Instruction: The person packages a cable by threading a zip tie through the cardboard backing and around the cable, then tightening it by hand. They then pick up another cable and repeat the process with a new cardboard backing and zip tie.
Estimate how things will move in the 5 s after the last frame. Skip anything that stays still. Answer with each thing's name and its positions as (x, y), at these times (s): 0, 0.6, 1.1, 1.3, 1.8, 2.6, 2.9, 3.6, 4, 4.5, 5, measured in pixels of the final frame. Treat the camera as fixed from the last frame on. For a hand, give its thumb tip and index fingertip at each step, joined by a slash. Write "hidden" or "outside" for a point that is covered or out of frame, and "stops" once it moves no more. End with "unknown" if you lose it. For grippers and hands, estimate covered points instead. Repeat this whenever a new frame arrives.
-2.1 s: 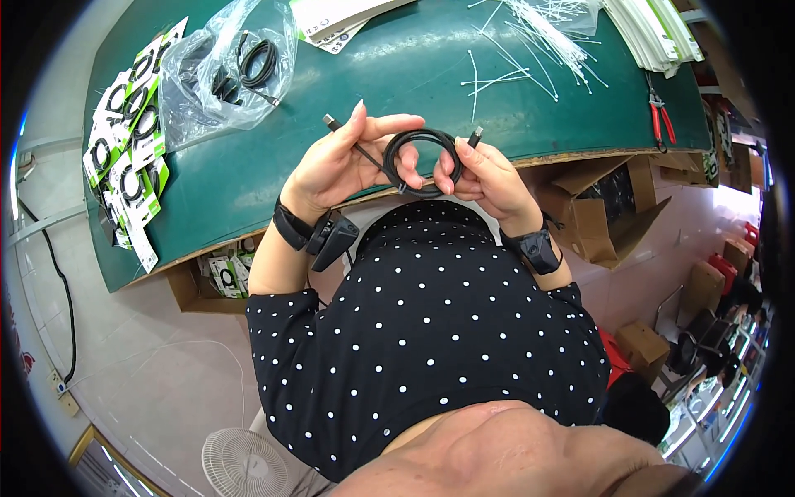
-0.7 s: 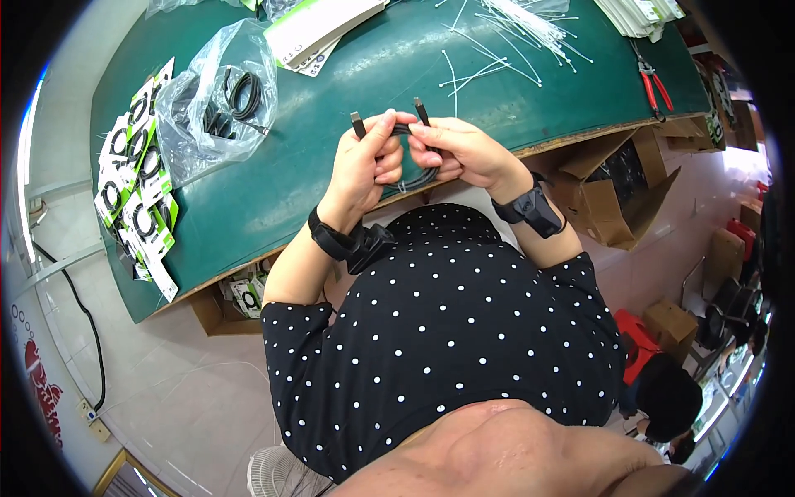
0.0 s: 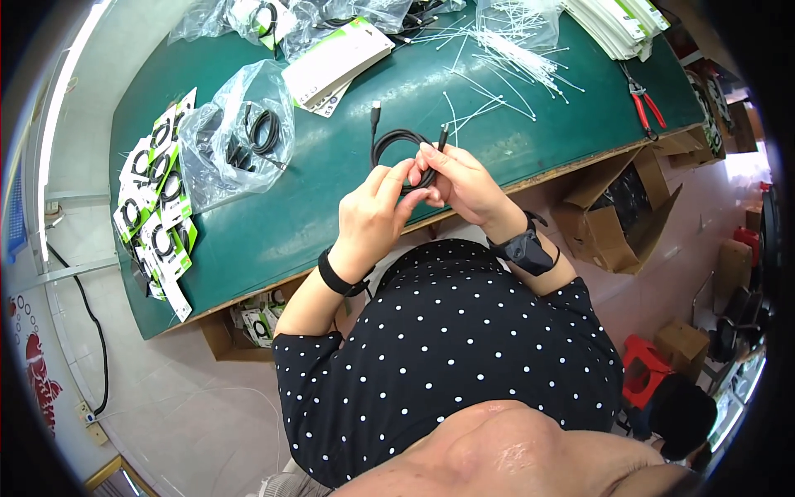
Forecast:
coiled black USB cable: (402, 158) (405, 169) (398, 165) (411, 173) (440, 198) (495, 147) (504, 147) (433, 195) (428, 200) stops
green and white cardboard backing: (338, 58) (338, 58) (338, 58) (338, 58) (338, 58) (333, 52) (332, 53) (430, 200) (431, 206) (433, 207) (442, 206)
left hand: (422, 194)/(412, 163) (406, 199)/(406, 199) (377, 173)/(392, 193) (392, 191)/(401, 212) (420, 208)/(417, 231) (333, 77)/(327, 59) (331, 88)/(332, 70) (426, 233)/(422, 223) (431, 238)/(431, 225) (429, 239)/(434, 225) (425, 240)/(431, 224)
right hand: (428, 145)/(422, 168) (424, 169)/(414, 184) (416, 164)/(403, 170) (440, 159)/(443, 133) (461, 207)/(453, 188) (516, 157)/(514, 146) (528, 154)/(523, 145) (450, 219)/(445, 206) (459, 223)/(456, 217) (456, 221)/(455, 216) (460, 186)/(458, 179)

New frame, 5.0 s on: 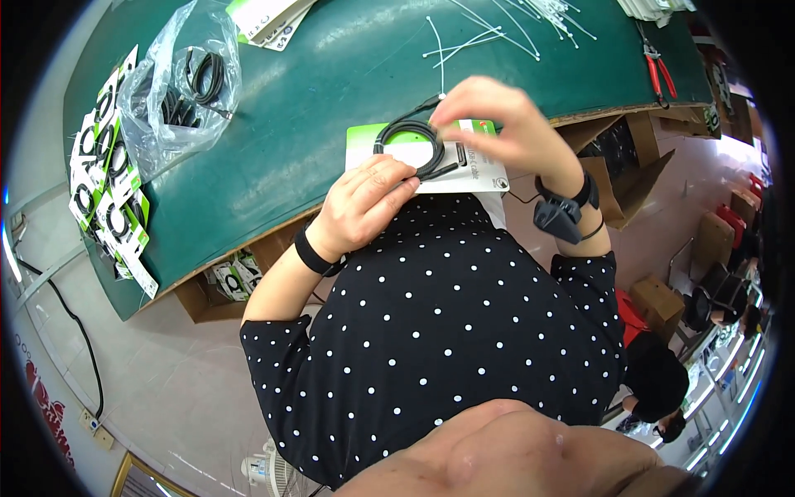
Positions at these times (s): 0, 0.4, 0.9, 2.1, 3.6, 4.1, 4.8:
coiled black USB cable: (409, 148) (410, 148) (410, 147) (411, 145) (397, 73) (390, 65) (394, 73)
green and white cardboard backing: (426, 157) (430, 159) (431, 157) (431, 156) (421, 86) (417, 80) (425, 82)
white zip tie: (460, 46) (443, 51) (462, 4) (460, 157) (413, 130) (408, 119) (403, 125)
white zip tie: (440, 52) (440, 52) (465, 45) (480, 88) stops
left hand: (403, 195)/(411, 178) (406, 191)/(413, 181) (405, 191)/(412, 180) (405, 189)/(413, 176) (368, 111)/(364, 102) (365, 107)/(360, 98) (373, 113)/(364, 102)
right hand: (449, 132)/(447, 123) (440, 31)/(455, 29) (461, 13)/(460, 4) (465, 157)/(468, 146) (447, 158)/(441, 149) (440, 149)/(436, 138) (425, 152)/(425, 142)

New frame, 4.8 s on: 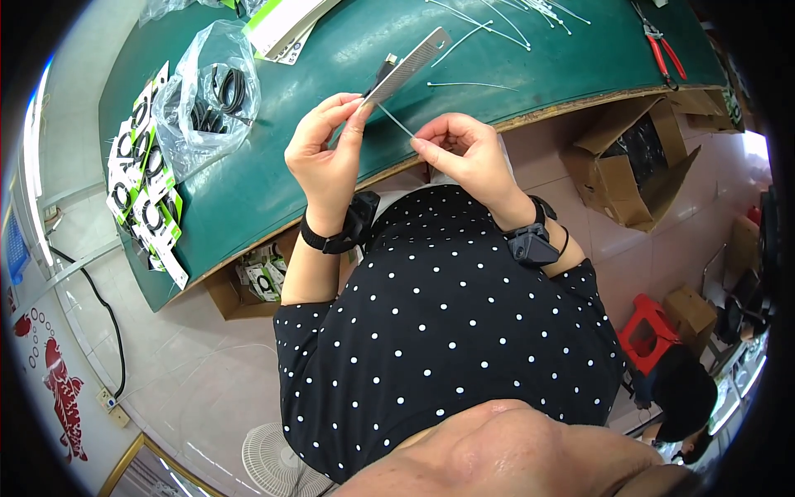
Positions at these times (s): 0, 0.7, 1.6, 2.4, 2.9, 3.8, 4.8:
coiled black USB cable: (380, 75) (397, 82) hidden hidden hidden hidden (405, 184)
green and white cardboard backing: (395, 77) (411, 81) (429, 198) (445, 204) (446, 205) (455, 194) (428, 198)
white zip tie: (396, 122) (412, 127) hidden hidden hidden (441, 182) (419, 159)
left hand: (365, 112)/(356, 103) (375, 110)/(371, 98) (417, 162)/(416, 163) (434, 174)/(431, 172) (439, 180)/(430, 172) (431, 190)/(422, 175) (396, 228)/(404, 210)
right hand: (418, 145)/(419, 137) (411, 119)/(394, 108) (440, 156)/(431, 147) (454, 173)/(441, 165) (457, 169)/(439, 161) (474, 129)/(464, 124) (416, 150)/(424, 149)

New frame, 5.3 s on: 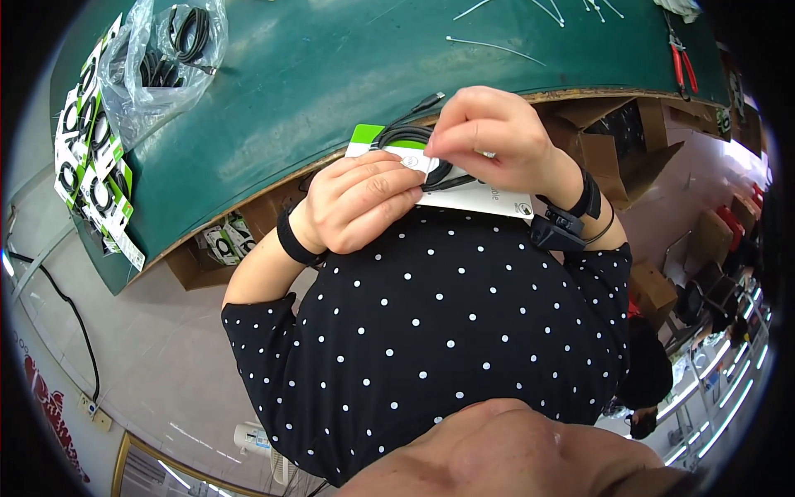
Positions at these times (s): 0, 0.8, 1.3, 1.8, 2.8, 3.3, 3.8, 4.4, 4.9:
coiled black USB cable: (410, 150) (413, 145) (412, 145) (411, 145) (400, 105) (360, 61) (365, 62) (382, 61) (390, 59)
green and white cardboard backing: (437, 174) (433, 167) (433, 167) (432, 167) (447, 118) (412, 58) stops
white zip tie: (430, 162) (438, 177) (438, 177) (436, 177) (414, 118) (375, 67) (389, 92) (389, 87) (395, 87)
right hand: (441, 149)/(437, 143) (466, 173)/(456, 163) (464, 172)/(453, 160) (462, 171)/(452, 161) (515, 77)/(518, 62) (391, 115)/(386, 103) (398, 123)/(397, 120) (402, 108)/(399, 97) (404, 97)/(398, 80)

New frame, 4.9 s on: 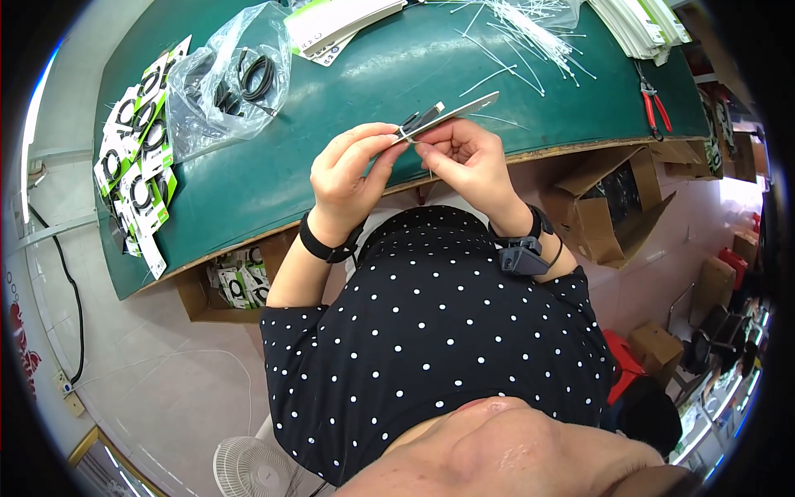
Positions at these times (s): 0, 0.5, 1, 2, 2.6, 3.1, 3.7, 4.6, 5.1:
coiled black USB cable: (414, 122) (412, 122) (429, 148) (407, 149) (413, 165) (420, 168) (422, 171) (427, 177) (426, 190)
green and white cardboard backing: (432, 123) (430, 121) (449, 154) (439, 150) (437, 156) (433, 167) (433, 170) (437, 175) (434, 186)
white zip tie: (415, 144) (409, 143) (426, 171) (431, 175) (436, 180) (439, 188) (440, 189) (445, 193) (445, 205)
left hand: (400, 146)/(394, 138) (399, 146)/(393, 138) (408, 167)/(405, 157) (411, 187)/(418, 182) (399, 165)/(392, 137) (404, 164)/(405, 141) (407, 163)/(414, 143) (409, 167)/(406, 146) (416, 182)/(411, 161)
right hand: (421, 152)/(418, 140) (413, 163)/(413, 152) (438, 204)/(436, 195) (455, 173)/(448, 156) (461, 176)/(451, 161) (437, 156)/(437, 138) (442, 157)/(439, 144) (439, 157)/(434, 143) (440, 173)/(435, 157)

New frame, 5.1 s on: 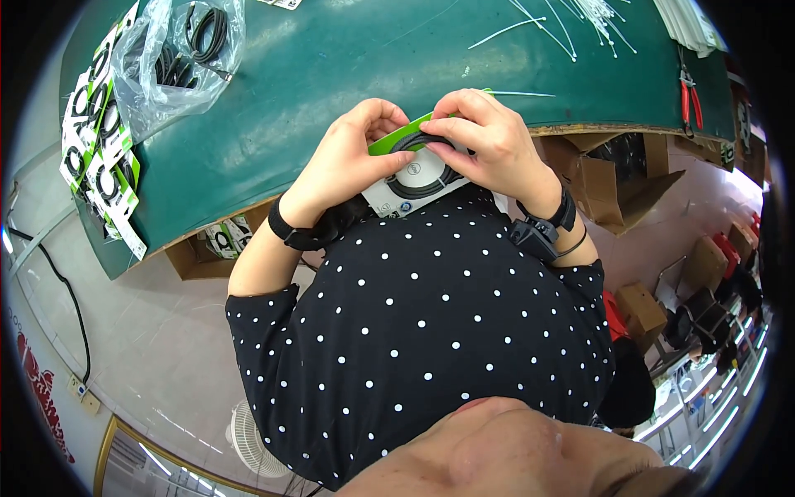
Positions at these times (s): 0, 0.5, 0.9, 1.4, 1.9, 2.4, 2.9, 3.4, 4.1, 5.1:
coiled black USB cable: (420, 164) (416, 192) (413, 185) (409, 182) (417, 162) (362, 161) (378, 175) (467, 217) (403, 91) hidden
green and white cardboard backing: (430, 159) (426, 182) (424, 173) (426, 170) (430, 149) (377, 140) (394, 148) (486, 212) (419, 60) hidden
white zip tie: (442, 184) (438, 205) (435, 199) (418, 188) (402, 179) (389, 171) (403, 189) (478, 231) hidden hidden
left hand: (408, 153)/(403, 125) (412, 177)/(414, 153) (405, 171)/(413, 152) (385, 150)/(396, 134) (383, 136)/(391, 114) (326, 150)/(326, 130) (346, 167)/(350, 142) (444, 207)/(463, 191) (406, 56)/(408, 31) (412, 4)/(396, 5)
right hand: (438, 143)/(433, 126) (438, 169)/(426, 155) (436, 163)/(423, 151) (422, 163)/(418, 152) (432, 158)/(426, 148) (660, 153)/(651, 142) (505, 167)/(500, 168) (571, 197)/(566, 193) (539, 114)/(533, 113) (465, 112)/(461, 112)

